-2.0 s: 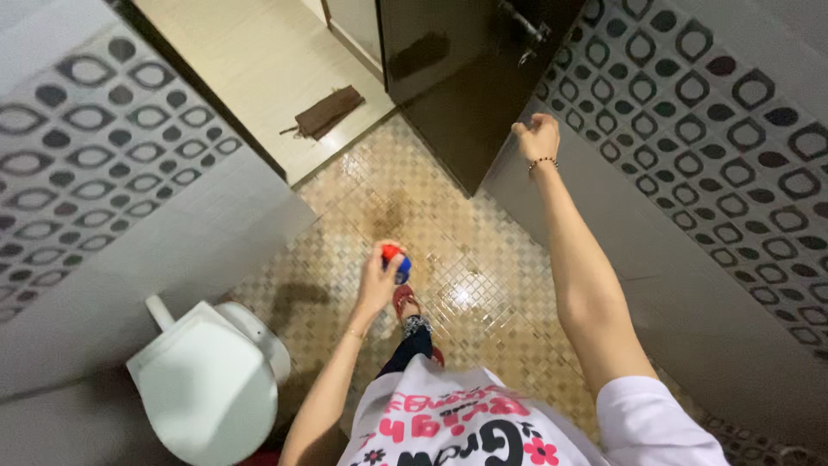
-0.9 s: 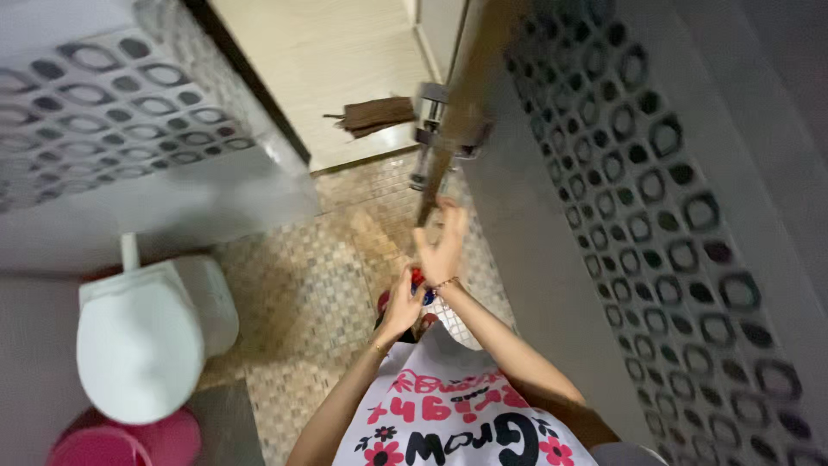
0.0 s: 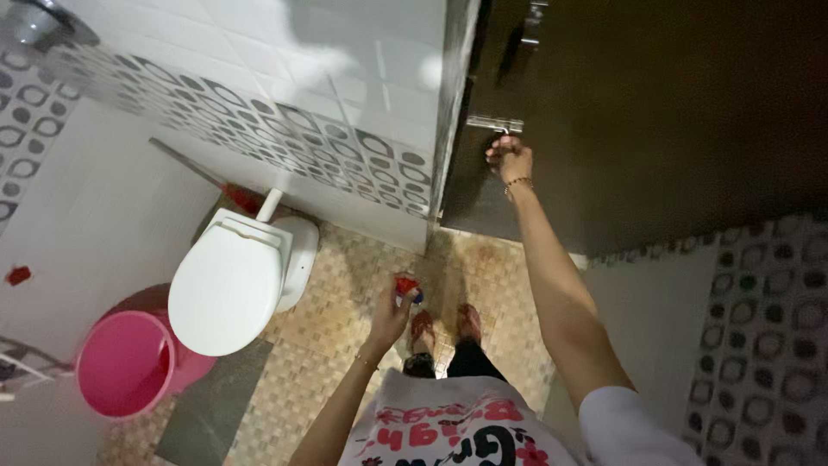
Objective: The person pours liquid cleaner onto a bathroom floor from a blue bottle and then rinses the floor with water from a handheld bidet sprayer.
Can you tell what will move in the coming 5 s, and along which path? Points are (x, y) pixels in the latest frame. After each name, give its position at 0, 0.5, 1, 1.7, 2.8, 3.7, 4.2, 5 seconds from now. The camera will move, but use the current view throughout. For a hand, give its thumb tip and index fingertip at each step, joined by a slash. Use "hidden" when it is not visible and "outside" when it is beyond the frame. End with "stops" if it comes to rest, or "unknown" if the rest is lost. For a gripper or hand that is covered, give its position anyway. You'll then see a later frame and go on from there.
dark brown door: (621, 123) (603, 120) (621, 100) (658, 92) (555, 93) stops
blue cleaner bottle: (413, 295) (451, 286) (436, 283) (433, 276) (303, 364) outside outside outside
red bottle cap: (405, 285) (441, 279) (426, 280) (417, 270) (228, 397) outside outside outside
left hand: (415, 289)/(412, 276) (452, 278)/(443, 271) (439, 284)/(429, 274) (429, 269)/(421, 261) (236, 409)/(215, 389) outside outside outside
right hand: (502, 138)/(493, 147) (507, 107)/(496, 119) (519, 112)/(512, 119) (516, 102)/(514, 105) (298, 373)/(298, 374) outside outside outside

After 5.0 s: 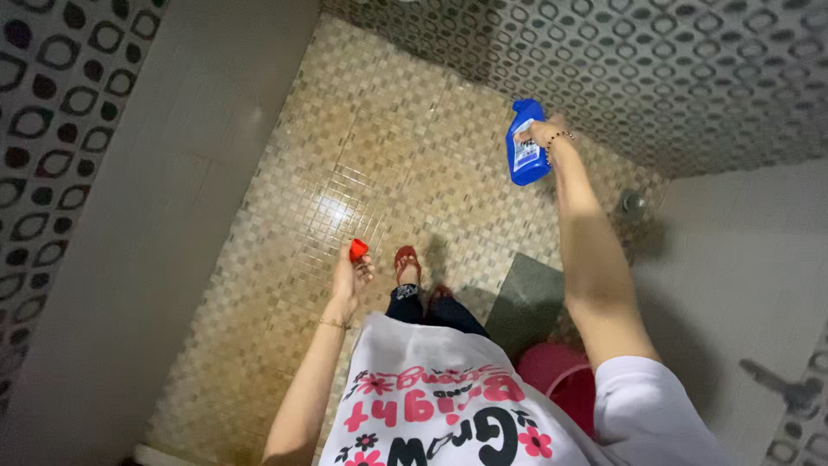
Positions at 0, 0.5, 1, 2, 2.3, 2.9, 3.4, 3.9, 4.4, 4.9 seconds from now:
blue cleaner bottle: (527, 145) (489, 94) (391, 80) (194, 300) (181, 419) outside (62, 388) (328, 266) (485, 219) (519, 203)
red bottle cap: (357, 250) (353, 249) (362, 264) (377, 419) outside outside outside outside outside (372, 288)
left hand: (345, 245)/(362, 253) (344, 247)/(358, 250) (354, 269)/(364, 264) (375, 434)/(378, 414) outside outside outside outside outside/(256, 463) (380, 263)/(389, 274)
right hand: (518, 135)/(538, 128) (469, 85)/(481, 81) (378, 79)/(394, 67) (180, 313)/(181, 284) (169, 443)/(158, 409) outside (45, 405)/(37, 380) (311, 268)/(328, 246) (468, 213)/(490, 200) (513, 198)/(516, 189)

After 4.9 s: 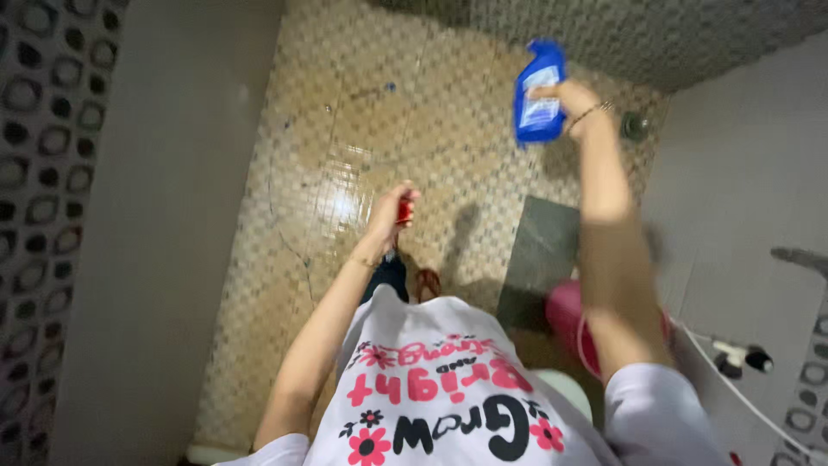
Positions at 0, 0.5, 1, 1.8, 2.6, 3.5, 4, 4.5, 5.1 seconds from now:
blue cleaner bottle: (540, 96) (437, 73) (376, 28) outside (741, 79) (524, 338) (344, 447) outside (446, 457)
red bottle cap: (404, 211) (417, 121) (363, 129) (291, 122) (407, 121) (533, 117) (548, 164) (524, 201) (504, 241)
left hand: (407, 183)/(418, 195) (426, 74)/(430, 96) (353, 93)/(366, 103) (291, 100)/(301, 103) (414, 105)/(424, 109) (551, 125)/(544, 136) (561, 180)/(548, 180) (534, 219)/(523, 221) (520, 257)/(508, 256)
right hand: (533, 90)/(534, 82) (432, 78)/(429, 75) (376, 44)/(385, 49) outside/(465, 4) (722, 97)/(731, 105) (513, 335)/(514, 340) (325, 439)/(307, 459) outside (427, 449)/(424, 453)

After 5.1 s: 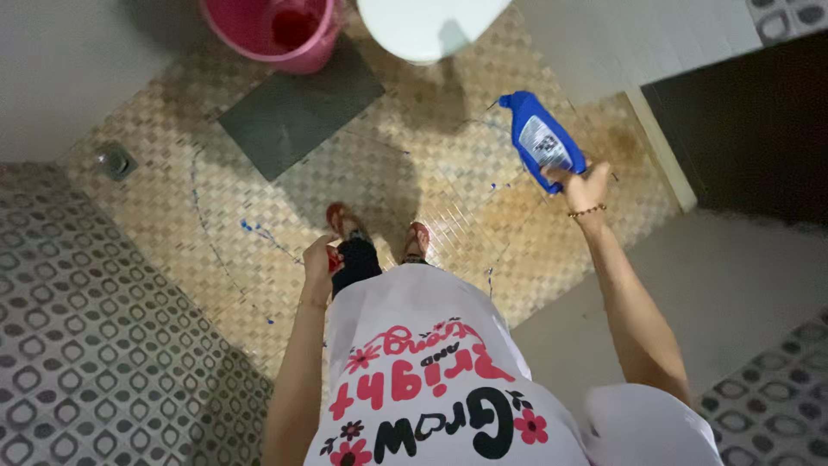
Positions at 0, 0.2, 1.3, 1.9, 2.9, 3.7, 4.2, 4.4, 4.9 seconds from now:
blue cleaner bottle: (542, 142) (480, 112) (385, 104) (383, 127) (377, 73) outside outside outside outside
red bottle cap: (334, 260) (310, 250) (286, 105) (276, 91) outside (287, 50) (133, 154) (164, 146) (224, 101)
pink bucket with red mug: (274, 23) (274, 23) outside outside outside outside stops
left hand: (329, 235)/(339, 239) (302, 222)/(314, 225) (276, 77)/(281, 91) (272, 75)/(269, 74) outside (286, 16)/(301, 26) (108, 136)/(121, 136) (145, 124)/(147, 134) (207, 89)/(203, 92)
right hand: (549, 172)/(554, 165) (492, 139)/(497, 128) (387, 119)/(394, 117) (378, 139)/(388, 143) (393, 96)/(402, 86) outside outside outside outside

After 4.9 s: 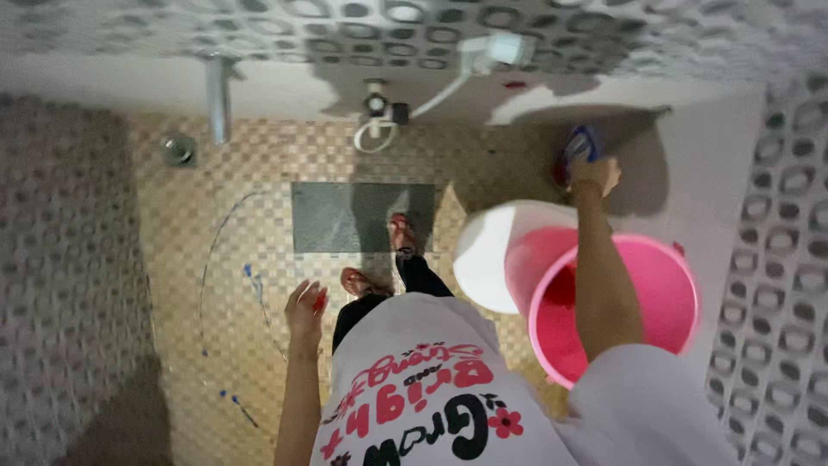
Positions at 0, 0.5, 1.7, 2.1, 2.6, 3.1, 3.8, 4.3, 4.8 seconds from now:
blue cleaner bottle: (580, 153) (294, 178) outside outside outside outside outside outside outside
red bottle cap: (320, 302) (271, 381) (212, 418) (218, 411) (302, 444) outside outside outside outside
left hand: (315, 289)/(309, 278) (257, 382)/(250, 375) (200, 428)/(200, 428) (212, 425)/(212, 419) (308, 462)/(300, 461) outside outside outside outside
right hand: (586, 147)/(610, 159) (311, 193)/(321, 180) outside outside outside outside outside outside outside

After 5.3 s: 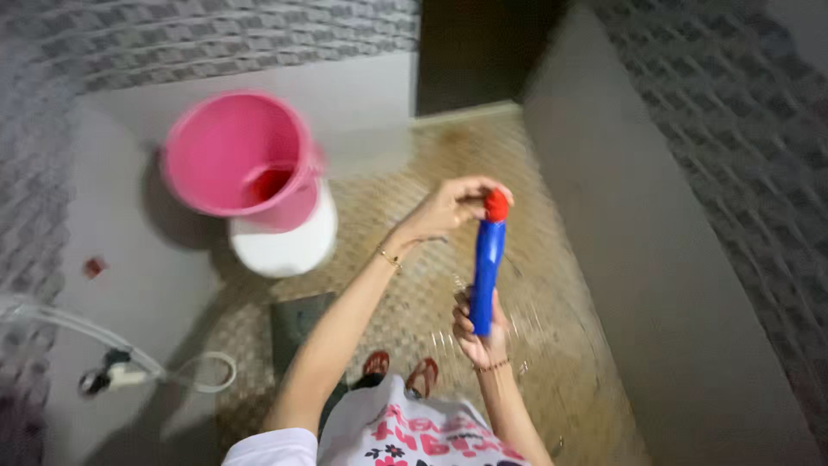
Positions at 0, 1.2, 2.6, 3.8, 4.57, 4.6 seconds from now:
blue cleaner bottle: (486, 272) (148, 395) (253, 226) (220, 215) stops
red bottle cap: (495, 205) outside (249, 219) (222, 212) stops
white bidet sprayer: (13, 308) (13, 308) (13, 308) (13, 308) (80, 299) (83, 299)
left hand: (491, 215)/(509, 193) (9, 417)/(57, 379) (273, 234)/(266, 226) (17, 304)/outside (26, 269)/(9, 267) (27, 268)/(9, 260)
right hand: (495, 289)/(471, 295) (209, 379)/(203, 403) (430, 271)/(441, 271) (179, 257)/(179, 260) (88, 316)/(104, 297) (90, 324)/(113, 307)

